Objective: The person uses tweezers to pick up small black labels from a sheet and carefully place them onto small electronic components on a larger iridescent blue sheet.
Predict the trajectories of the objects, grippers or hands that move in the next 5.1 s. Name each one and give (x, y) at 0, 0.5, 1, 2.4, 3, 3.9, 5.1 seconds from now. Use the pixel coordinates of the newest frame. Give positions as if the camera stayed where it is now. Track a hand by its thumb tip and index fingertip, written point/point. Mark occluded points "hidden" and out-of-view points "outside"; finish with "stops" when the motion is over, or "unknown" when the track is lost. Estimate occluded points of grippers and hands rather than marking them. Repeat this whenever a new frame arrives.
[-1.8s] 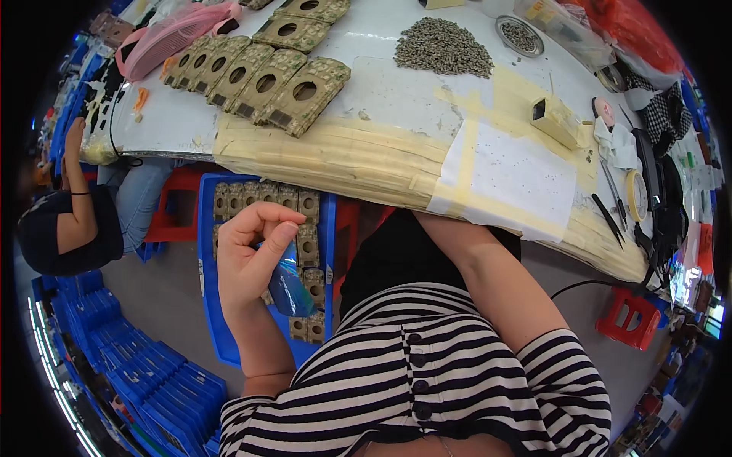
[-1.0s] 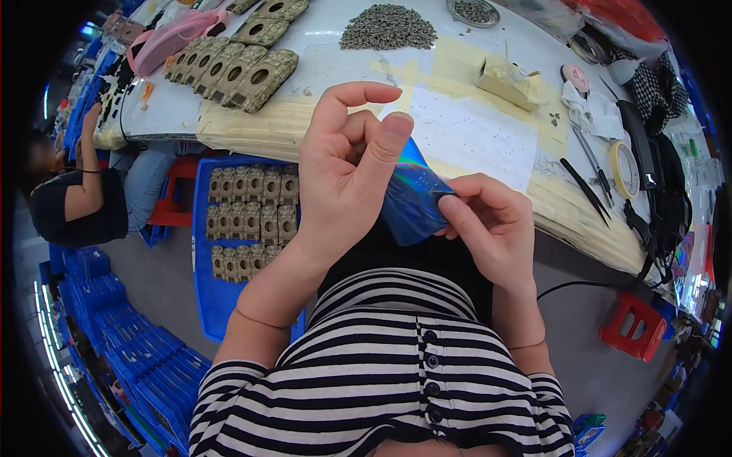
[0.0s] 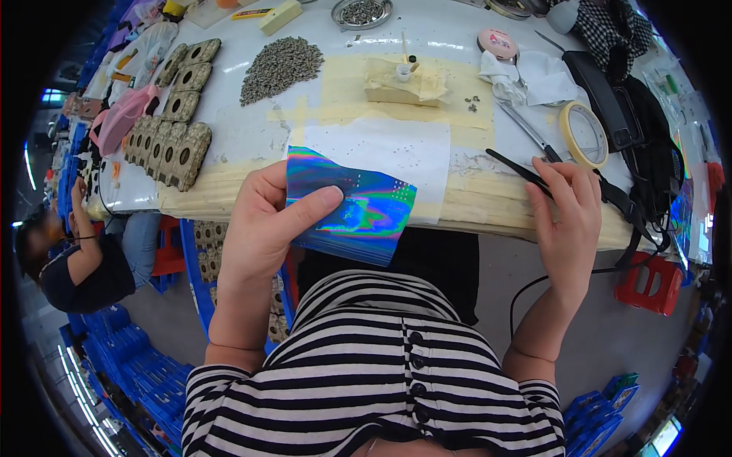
iridescent blue sheet: (351, 211) (331, 214) (335, 197) (332, 199) (330, 194) (332, 198) (343, 193)
black tweezers: (526, 174) (536, 176) (506, 214) (401, 223) (393, 229) hidden (393, 242)
left hand: (333, 196)/(343, 176) (317, 192)/(329, 177) (321, 177)/(338, 165) (327, 185)/(343, 177) (325, 176)/(341, 166) (330, 179)/(345, 163) (328, 219)/(327, 204)
right hand: (535, 185)/(542, 165) (531, 183)/(532, 170) (532, 238)/(478, 163) (362, 216)/(367, 184) (353, 216)/(352, 185) unknown

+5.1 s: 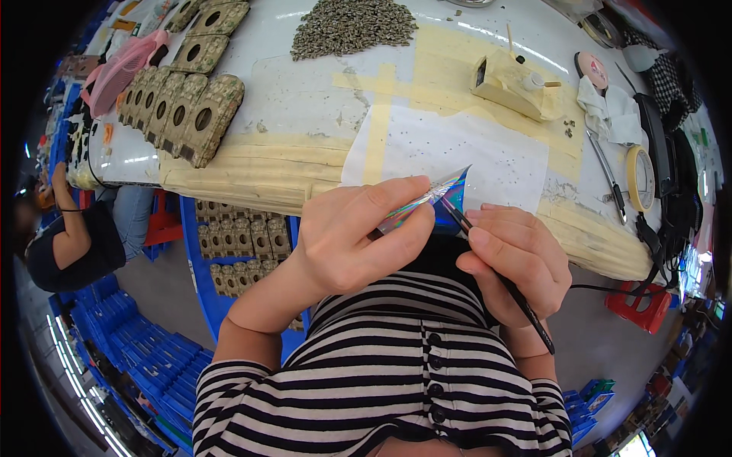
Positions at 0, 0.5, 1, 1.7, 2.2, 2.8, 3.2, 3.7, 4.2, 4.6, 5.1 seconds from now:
iridescent blue sheet: (436, 201) (434, 201) (439, 206) (441, 206) (444, 209) (446, 210) stops
black tweezers: (502, 275) (495, 273) (531, 247) (552, 227) (537, 263) (517, 265) (517, 265) (516, 266) (551, 217) (552, 215) (535, 266)
left hand: (410, 228)/(417, 213) (412, 229)/(419, 213) (409, 229)/(415, 217) (404, 230)/(413, 222) (408, 238)/(427, 227) (409, 239)/(425, 231) (408, 239)/(424, 231) (409, 240)/(426, 232) (407, 239)/(425, 234) (406, 239)/(423, 236) (407, 243)/(422, 240)
right hand: (447, 256)/(468, 235) (442, 250)/(460, 230) (481, 225)/(497, 210) (511, 197)/(520, 197) (478, 254)/(502, 225) (463, 255)/(478, 232) (463, 255)/(479, 231) (461, 255)/(474, 233) (508, 196)/(513, 192) (510, 191)/(515, 188) (474, 253)/(492, 232)

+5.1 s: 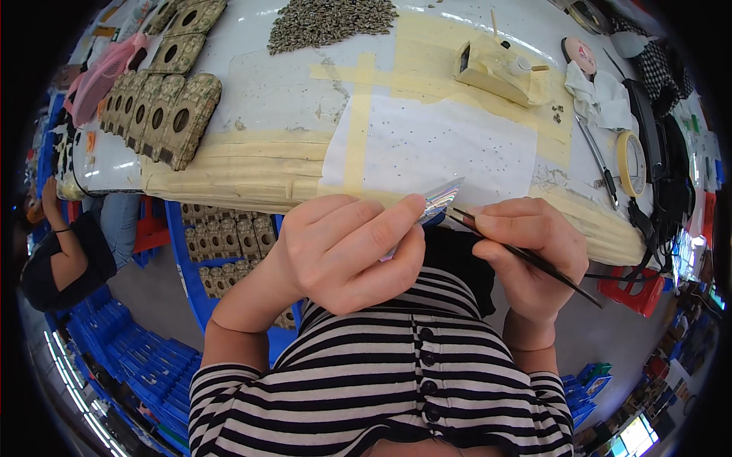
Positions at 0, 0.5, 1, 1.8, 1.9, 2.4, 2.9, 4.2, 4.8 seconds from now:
black tweezers: (528, 256) (516, 259) (512, 264) (552, 199) (550, 200) (534, 259) (511, 270) (523, 254) (521, 254)
left hand: (394, 236)/(409, 233) (394, 239)/(409, 236) (394, 239)/(406, 235) (393, 236)/(407, 238) (394, 235)/(407, 237) (393, 236)/(409, 234) (396, 240)/(415, 226) (396, 236)/(423, 220) (395, 238)/(422, 219)
right hand: (464, 245)/(483, 222) (457, 254)/(474, 233) (453, 255)/(465, 234) (512, 181)/(511, 178) (509, 181)/(511, 178) (476, 250)/(499, 225) (451, 266)/(467, 244) (469, 248)/(484, 231) (463, 247)/(477, 229)

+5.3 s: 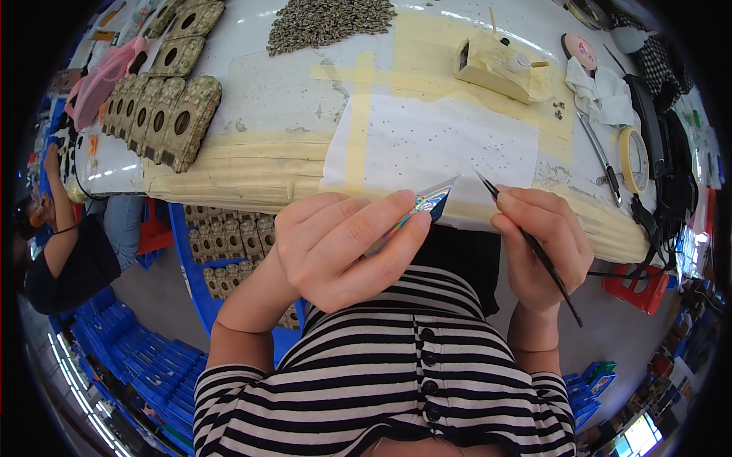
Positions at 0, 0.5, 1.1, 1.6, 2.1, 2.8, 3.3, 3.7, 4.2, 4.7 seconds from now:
iridescent blue sheet: (426, 205) (424, 205) (422, 210) (403, 221) (411, 222) (414, 235) (420, 240) (449, 208) (457, 206) (456, 206)
black tweezers: (533, 244) (529, 238) (508, 278) (504, 262) (509, 254) (508, 250) (523, 257) (555, 254) (537, 262) hidden
left hand: (392, 233)/(421, 217) (391, 231)/(420, 218) (394, 227)/(414, 220) (402, 172)/(412, 157) (413, 175)/(420, 151) (415, 175)/(423, 157) (430, 185)/(434, 164) (421, 233)/(449, 220) (426, 241)/(445, 228) (424, 240)/(442, 228)
right hand: (484, 219)/(500, 202) (491, 209)/(506, 195) (451, 272)/(470, 245) (444, 242)/(461, 221) (449, 231)/(462, 209) (448, 227)/(461, 204) (466, 229)/(486, 212) (497, 238)/(516, 222) (477, 247)/(497, 229) unknown

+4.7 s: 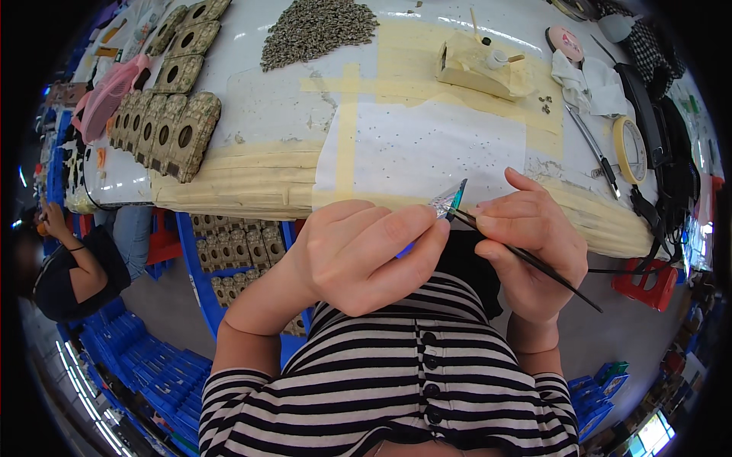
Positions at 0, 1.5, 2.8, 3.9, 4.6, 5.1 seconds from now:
iridescent blue sheet: (444, 206) (416, 240) (412, 241) (428, 211) (429, 215) (424, 270)
black tweezers: hidden (539, 269) (507, 250) (518, 260) (537, 223) (552, 196)
left hand: (414, 241)/(430, 227) (410, 198)/(405, 178) (416, 195)/(416, 172) (398, 232)/(427, 225) (403, 240)/(426, 230) (422, 258)/(434, 252)

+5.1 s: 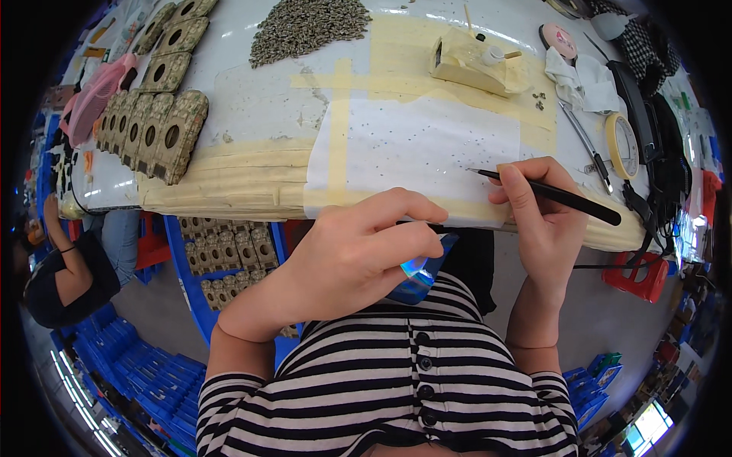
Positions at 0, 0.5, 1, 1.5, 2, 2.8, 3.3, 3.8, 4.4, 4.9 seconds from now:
iridescent blue sheet: (420, 268) (420, 253) (419, 240) (417, 241) (421, 244) (433, 209) (432, 208) (432, 206) (438, 245) (436, 264)
black tweezers: (547, 192) (558, 231) (520, 253) (516, 246) (527, 250) (514, 259) (512, 261) (512, 261) (547, 206) (548, 190)
left hand: (417, 257)/(430, 250) (420, 212)/(419, 191) (415, 184)/(428, 173) (417, 188)/(429, 176) (422, 191)/(430, 176) (411, 235)/(431, 222) (413, 236)/(425, 227) (412, 236)/(425, 228) (407, 239)/(434, 230) (421, 250)/(441, 240)
right hand: (504, 172)/(504, 175) (514, 223)/(530, 200) (456, 241)/(473, 218) (455, 234)/(469, 213) (465, 234)/(484, 217) (455, 246)/(472, 227) (455, 248)/(470, 229) (453, 246)/(469, 227) (505, 184)/(509, 180) (504, 168)/(507, 163)

